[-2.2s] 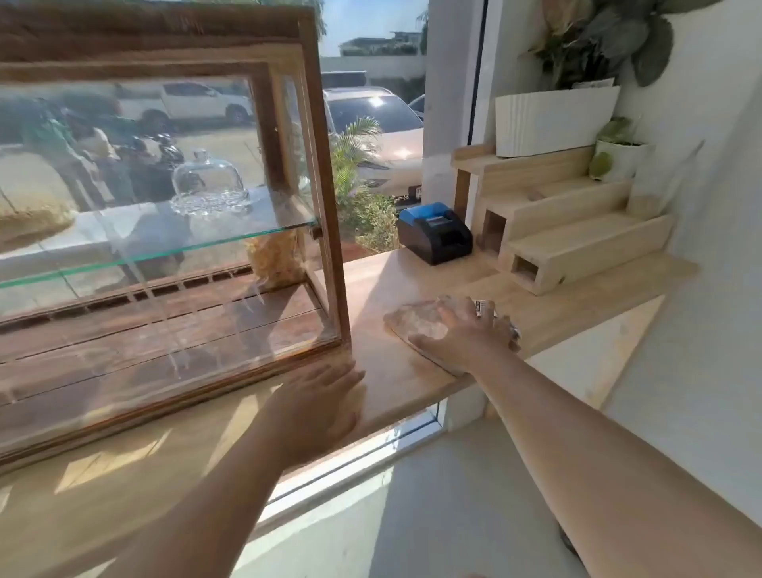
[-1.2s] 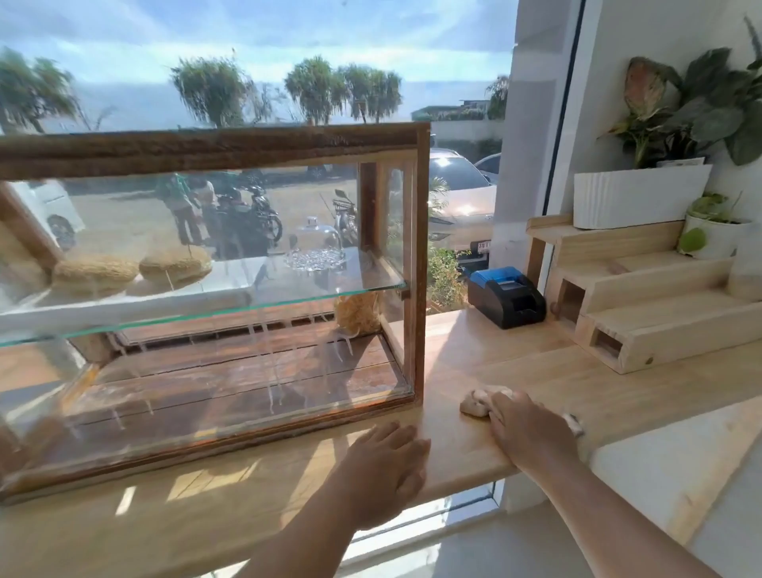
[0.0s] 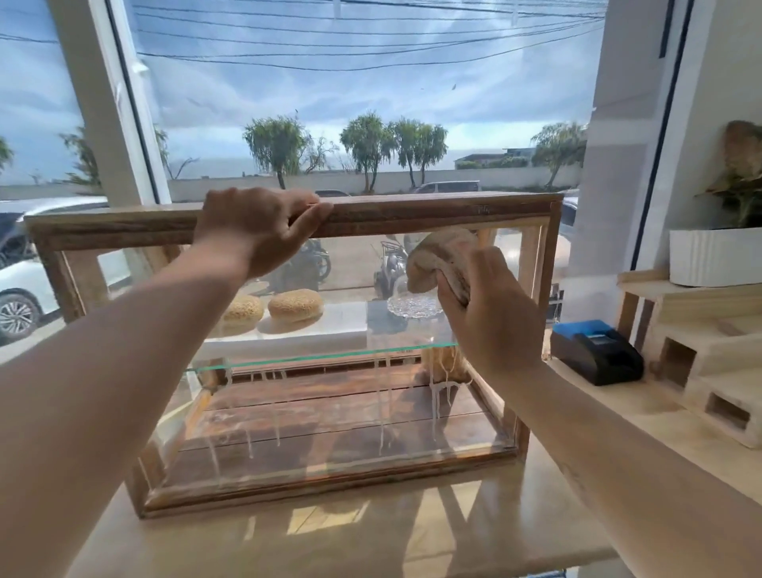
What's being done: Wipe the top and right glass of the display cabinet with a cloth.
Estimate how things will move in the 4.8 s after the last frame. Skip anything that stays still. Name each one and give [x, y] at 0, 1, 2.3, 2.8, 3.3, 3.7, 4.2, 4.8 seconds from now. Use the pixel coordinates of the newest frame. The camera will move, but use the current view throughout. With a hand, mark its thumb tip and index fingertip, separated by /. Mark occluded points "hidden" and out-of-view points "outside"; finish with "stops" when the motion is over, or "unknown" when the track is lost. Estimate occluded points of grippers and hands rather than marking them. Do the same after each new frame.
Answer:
beige cleaning cloth: [446, 260] [419, 307] [439, 306] [406, 307] [382, 302] [410, 293] [459, 325] [364, 340]
left hand: [334, 205]/[324, 194] [330, 207]/[314, 196] [340, 242]/[311, 203] [341, 246]/[303, 207] [343, 243]/[304, 209] [342, 245]/[303, 210] [342, 245]/[302, 208] [343, 242]/[299, 214]
right hand: [440, 278]/[458, 250] [402, 319]/[401, 301] [430, 316]/[439, 297] [399, 315]/[399, 307] [375, 311]/[370, 302] [399, 299]/[404, 288] [453, 334]/[452, 325] [367, 346]/[349, 341]

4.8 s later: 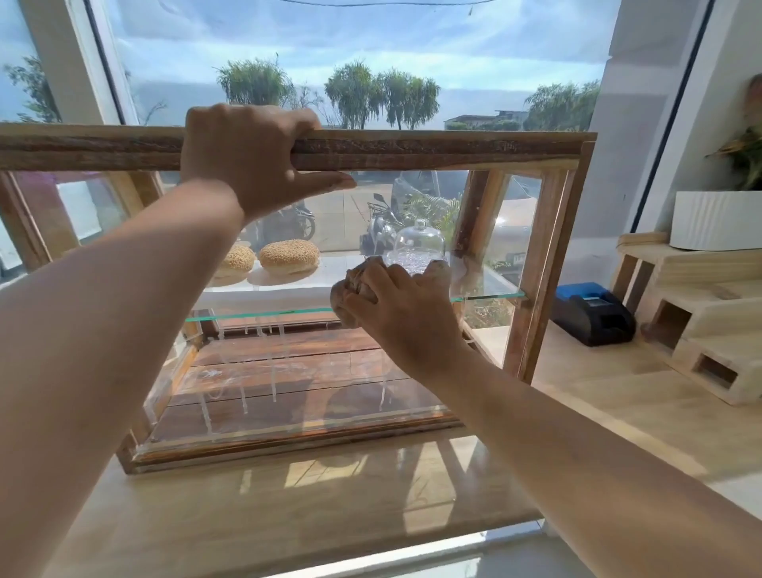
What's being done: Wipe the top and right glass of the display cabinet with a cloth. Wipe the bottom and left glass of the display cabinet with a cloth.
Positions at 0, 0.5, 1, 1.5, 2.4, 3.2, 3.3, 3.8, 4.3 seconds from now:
beige cleaning cloth: [371, 291] [476, 295] [427, 318] [403, 300] [397, 336] [441, 347] [476, 333] [410, 326] [453, 301]
right hand: [374, 297]/[355, 290] [462, 304]/[471, 292] [428, 325]/[415, 323] [401, 303]/[393, 299] [400, 338]/[383, 341] [443, 351]/[429, 353] [470, 347]/[465, 342] [409, 335]/[397, 333] [440, 306]/[441, 294]

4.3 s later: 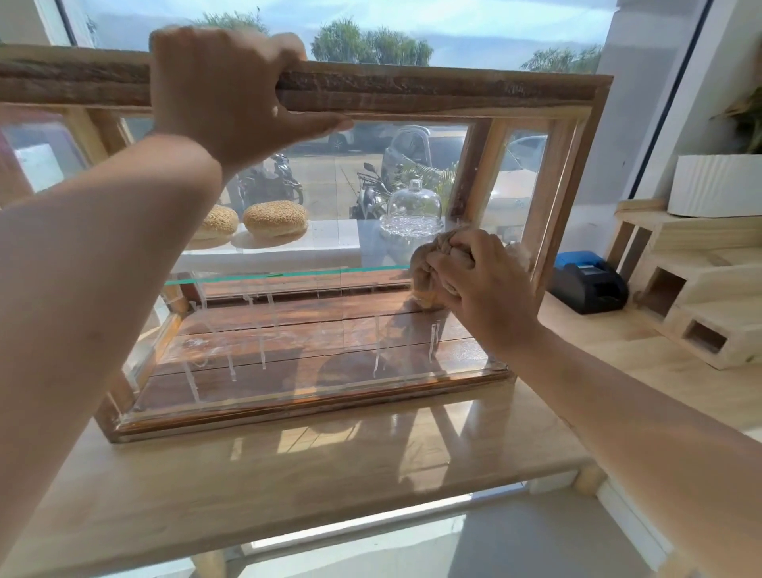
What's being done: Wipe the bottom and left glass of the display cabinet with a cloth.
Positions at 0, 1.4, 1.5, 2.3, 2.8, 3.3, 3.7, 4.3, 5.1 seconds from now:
beige cleaning cloth: [450, 265] [451, 298] [455, 317] [448, 339] [386, 323] [402, 283] [443, 346] [383, 358] [375, 364]
left hand: [349, 118]/[276, 74] [376, 115]/[293, 78] [375, 115]/[295, 76] [378, 112]/[292, 88] stops
right hand: [437, 270]/[438, 257] [447, 310]/[443, 304] [454, 330]/[444, 326] [450, 350]/[432, 346] [375, 324]/[363, 329] [402, 293]/[389, 287] [449, 352]/[425, 355] [382, 363]/[363, 374] [372, 370]/[358, 378]

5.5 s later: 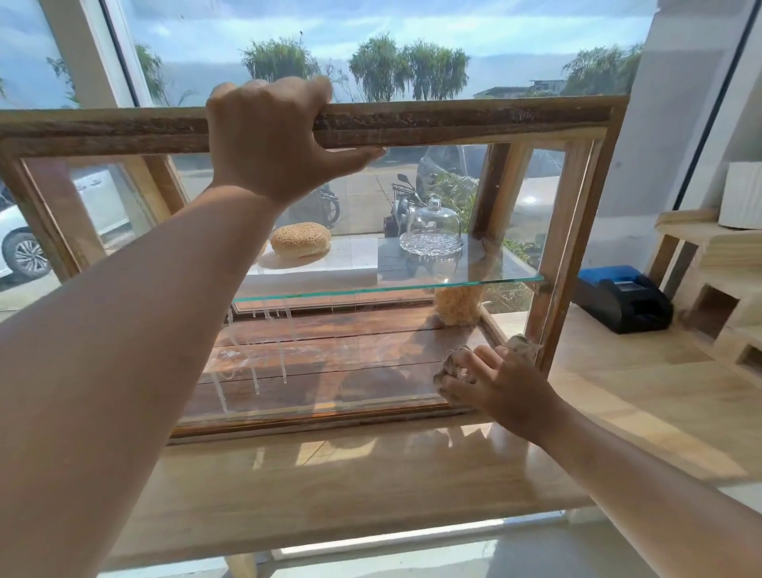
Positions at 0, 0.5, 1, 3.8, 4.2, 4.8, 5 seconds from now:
beige cleaning cloth: [469, 367] [443, 346] [467, 236] hidden hidden [471, 392] [424, 386]
right hand: [467, 375]/[447, 375] [446, 352]/[419, 347] [450, 254]/[436, 235] unknown

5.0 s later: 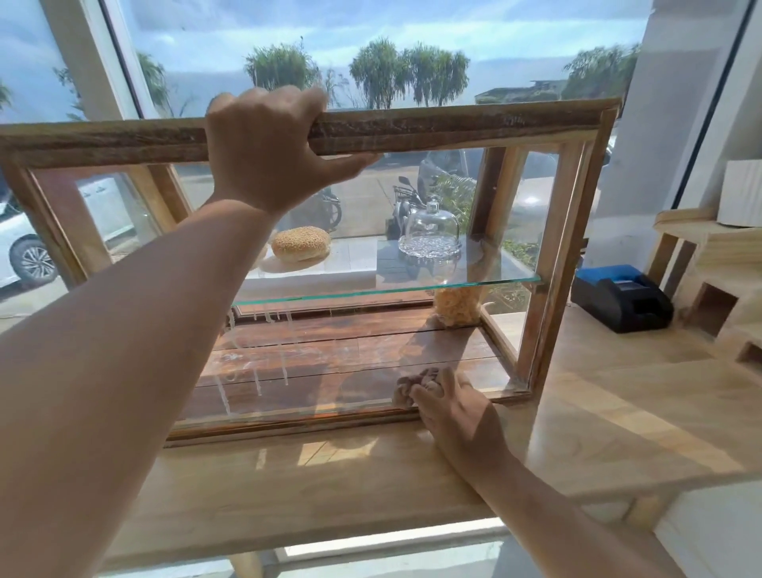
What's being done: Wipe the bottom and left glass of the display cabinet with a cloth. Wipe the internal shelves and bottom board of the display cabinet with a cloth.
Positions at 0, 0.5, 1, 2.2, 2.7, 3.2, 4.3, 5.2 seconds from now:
beige cleaning cloth: [424, 387] [519, 345] [481, 383] [304, 267] [271, 260] [250, 225] [276, 258] hidden
left hand: [383, 144]/[308, 132] [381, 146]/[303, 130] [380, 148]/[307, 137] [211, 157]/[194, 81] [215, 161]/[191, 125] [217, 158]/[189, 132] [227, 172]/[186, 125] [224, 170]/[176, 130]
right hand: [423, 399]/[418, 393] [519, 361]/[529, 348] [485, 409]/[481, 386] [289, 291]/[254, 267] [251, 277]/[226, 257] [227, 221]/[210, 199] [261, 262]/[240, 250] unknown

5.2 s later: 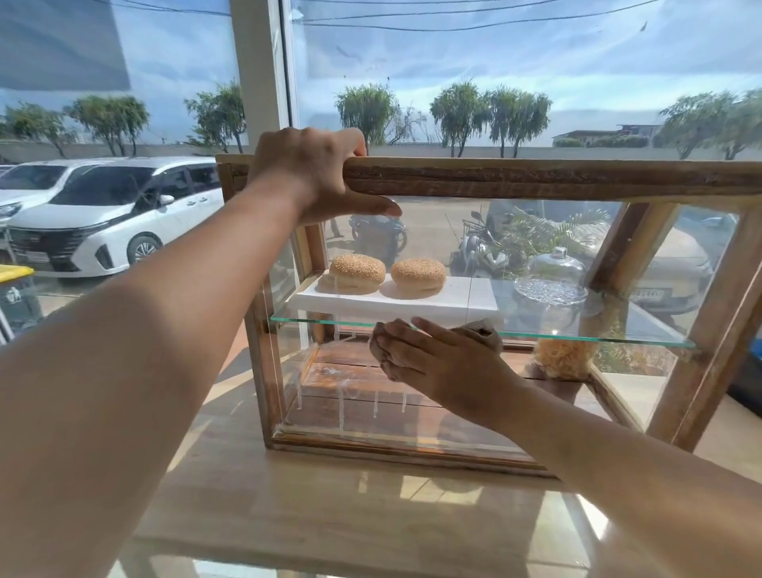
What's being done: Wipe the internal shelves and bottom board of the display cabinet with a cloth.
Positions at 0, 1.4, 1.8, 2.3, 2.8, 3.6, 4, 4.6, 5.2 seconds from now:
beige cleaning cloth: hidden [441, 375] [455, 398] [447, 361] [401, 316] [380, 314] [389, 297] [374, 312] [362, 298]
left hand: [406, 206]/[353, 166] [394, 203]/[367, 159] [396, 205]/[367, 162] [373, 202]/[342, 158] [346, 215]/[318, 161] [333, 206]/[326, 156] [330, 204]/[322, 153] stops

